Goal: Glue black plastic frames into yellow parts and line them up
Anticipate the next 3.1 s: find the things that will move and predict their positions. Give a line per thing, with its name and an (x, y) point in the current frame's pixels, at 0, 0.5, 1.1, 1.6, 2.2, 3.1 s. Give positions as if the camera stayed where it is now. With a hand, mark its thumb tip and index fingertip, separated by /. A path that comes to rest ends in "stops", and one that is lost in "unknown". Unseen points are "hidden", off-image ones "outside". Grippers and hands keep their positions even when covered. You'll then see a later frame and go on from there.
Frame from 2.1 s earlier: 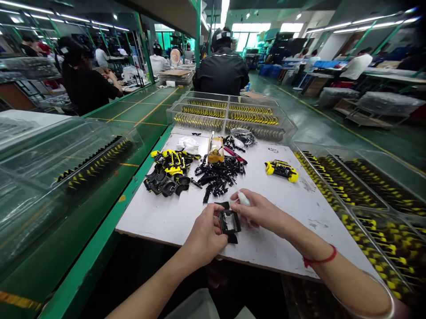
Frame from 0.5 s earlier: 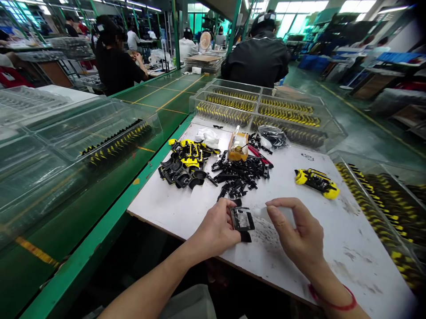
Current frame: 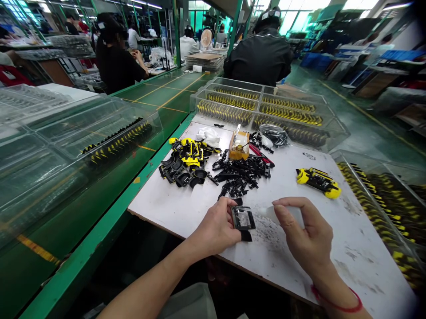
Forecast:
white glue bottle: (283, 215) (287, 222) (290, 222) (298, 215) (267, 142) (298, 204)
thin metal rod tool: (236, 137) (236, 137) (236, 137) (236, 137) (245, 144) (253, 202)
right hand: (278, 206)/(276, 206) (281, 210)/(279, 211) (276, 214)/(275, 216) (298, 203)/(294, 205) (250, 143)/(251, 142) (269, 193)/(270, 194)

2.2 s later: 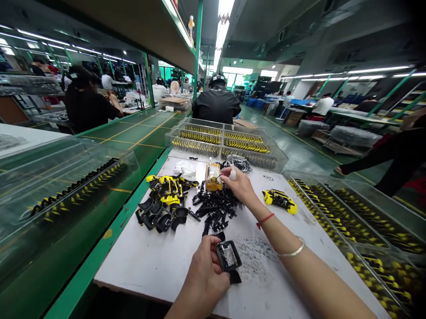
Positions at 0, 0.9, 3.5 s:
white glue bottle: (233, 175) (267, 230) (240, 236)
yellow part with black frame: (228, 256) (227, 255) (230, 246)
thin metal rod tool: (217, 176) (233, 235) (211, 171)
right hand: (220, 176)/(221, 174) (243, 224)/(245, 223) (230, 243)/(226, 234)

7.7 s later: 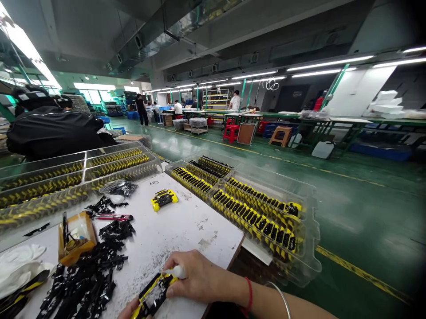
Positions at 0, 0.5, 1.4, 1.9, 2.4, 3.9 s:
white glue bottle: (178, 272) (179, 268) (181, 192) (185, 211) (190, 238) (140, 292)
yellow part with black frame: (156, 294) (155, 294) (172, 194) stops
right hand: (168, 299)/(164, 275) (170, 288)/(163, 275) (174, 200)/(175, 191) unknown

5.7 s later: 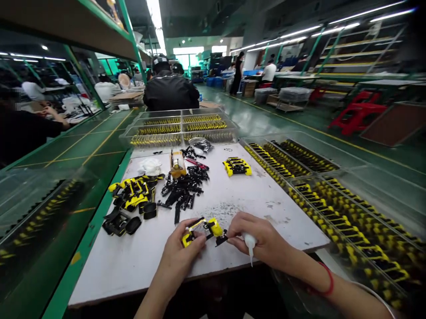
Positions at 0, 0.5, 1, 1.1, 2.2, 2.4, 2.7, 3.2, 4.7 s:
white glue bottle: (250, 243) (230, 243) (224, 240) (223, 238) (229, 220) (227, 221) (228, 220) (229, 219) (202, 204)
black plastic strip: (222, 238) (206, 238) (205, 236) (205, 235) (210, 236) (210, 238) (211, 239) (209, 235) hidden
left hand: (206, 233)/(201, 220) (196, 225)/(205, 223) (197, 223)/(204, 220) (200, 221)/(204, 219) (205, 234)/(207, 226) (206, 236)/(207, 226) (207, 237)/(204, 223) (200, 235)/(187, 214) (201, 251)/(197, 216)
right hand: (232, 236)/(232, 240) (219, 234)/(215, 237) (227, 233)/(218, 237) (226, 232)/(219, 237) (215, 226)/(215, 224) (213, 231)/(213, 229) (214, 233)/(214, 226) (214, 228)/(216, 225) (203, 214)/(205, 213)

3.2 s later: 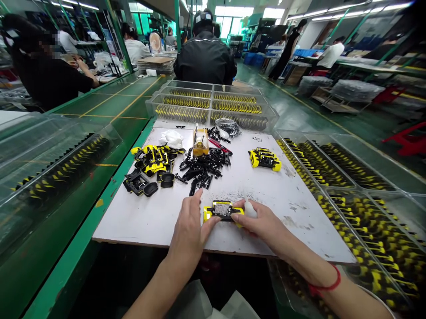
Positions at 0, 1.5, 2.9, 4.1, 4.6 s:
white glue bottle: (250, 209) (223, 187) (231, 191) (241, 192) (238, 192)
yellow part with black frame: (223, 212) (221, 215) (207, 202) stops
left hand: (216, 215)/(206, 192) (214, 230)/(215, 197) (212, 215)/(200, 195) stops
right hand: (231, 213)/(232, 211) (222, 197)/(224, 197) (219, 188)/(220, 188) (229, 189)/(230, 190) (227, 191)/(227, 193)

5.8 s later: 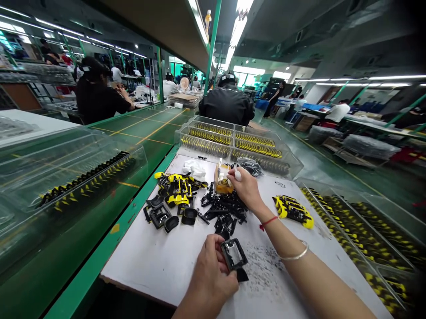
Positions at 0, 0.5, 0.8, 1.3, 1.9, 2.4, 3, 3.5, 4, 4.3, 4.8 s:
white glue bottle: (238, 175) (282, 229) (272, 231) (289, 246) (292, 251) (302, 243) (284, 184) (234, 177) (249, 237) (261, 248) (282, 257)
yellow part with black frame: (234, 254) (233, 253) (233, 253) (233, 254) (233, 253) (234, 254) (233, 256) (234, 256) (237, 261) (248, 271) (253, 266)
thin metal rod tool: (224, 178) (242, 232) (237, 235) (252, 246) (254, 250) (257, 245) (253, 185) (223, 177) (219, 172) stops
left hand: (234, 274)/(225, 243) (236, 273)/(224, 242) (236, 274)/(224, 243) (237, 275)/(224, 242) (236, 275)/(223, 243) (235, 275)/(224, 243) (235, 276)/(223, 243) (232, 276)/(223, 244) (237, 278)/(228, 246) (245, 291)/(237, 249) (238, 283)/(232, 248)
right hand: (230, 174)/(230, 174) (254, 220)/(255, 218) (246, 223)/(248, 222) (262, 236)/(264, 236) (261, 241)/(262, 240) (269, 235)/(269, 229) (260, 179)/(263, 177) (229, 177)/(228, 174) (236, 243)/(236, 245) (245, 256)/(246, 260) (262, 257)/(256, 245)

